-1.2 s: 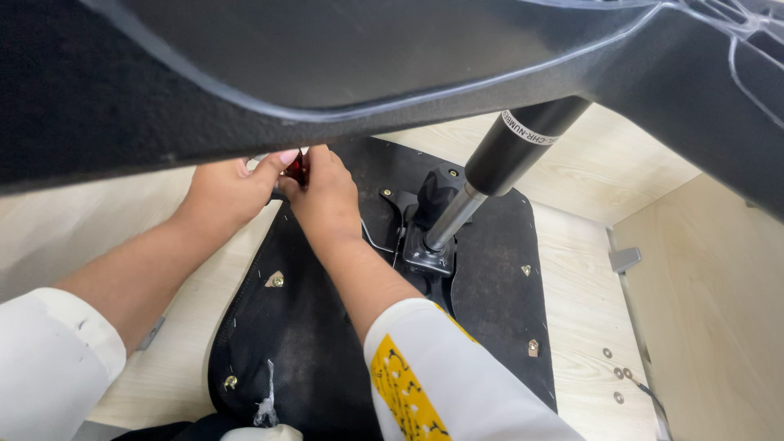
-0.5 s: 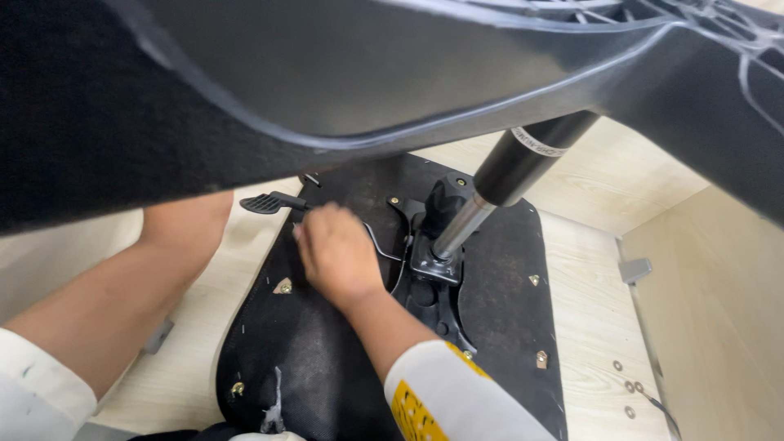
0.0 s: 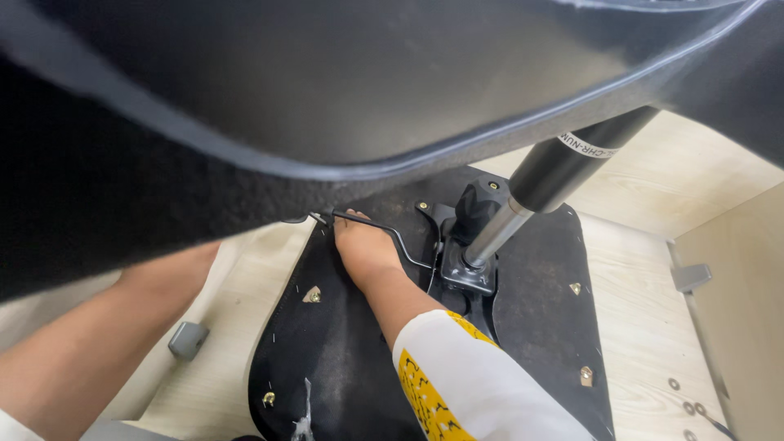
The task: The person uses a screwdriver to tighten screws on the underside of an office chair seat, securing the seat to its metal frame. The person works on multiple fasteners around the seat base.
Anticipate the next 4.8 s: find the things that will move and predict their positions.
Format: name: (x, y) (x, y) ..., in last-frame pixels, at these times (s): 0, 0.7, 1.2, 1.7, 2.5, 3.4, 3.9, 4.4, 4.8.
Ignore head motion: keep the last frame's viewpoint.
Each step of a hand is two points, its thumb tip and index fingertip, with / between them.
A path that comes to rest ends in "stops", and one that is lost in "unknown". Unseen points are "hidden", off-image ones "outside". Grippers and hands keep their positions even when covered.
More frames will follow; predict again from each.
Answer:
red and black screwdriver: (311, 214) (276, 198) (293, 191) (295, 164) (301, 190) (322, 176) (321, 172) stops
left hand: (227, 208)/(197, 181) (216, 193)/(200, 176) (244, 167)/(241, 156) (284, 126)/(281, 121) (302, 162)/(294, 141) (325, 162)/(326, 147) (315, 158)/(314, 142) (316, 153)/(332, 139) (325, 153)/(328, 145)
right hand: (350, 239)/(345, 225) (340, 225)/(336, 216) (344, 229)/(345, 220) (381, 206)/(387, 223) (347, 202)/(335, 194) (309, 189)/(314, 163) (299, 191)/(313, 167) (299, 181)/(324, 166) (308, 185)/(311, 153)

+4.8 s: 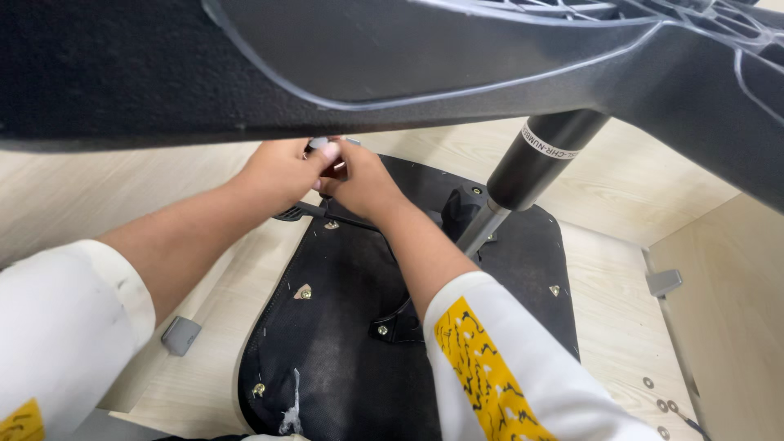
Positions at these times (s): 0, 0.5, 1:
left hand: (331, 153)/(333, 148) (341, 167)/(341, 152) (331, 172)/(345, 165)
right hand: (314, 182)/(318, 155) (314, 187)/(327, 162) (316, 182)/(343, 160)

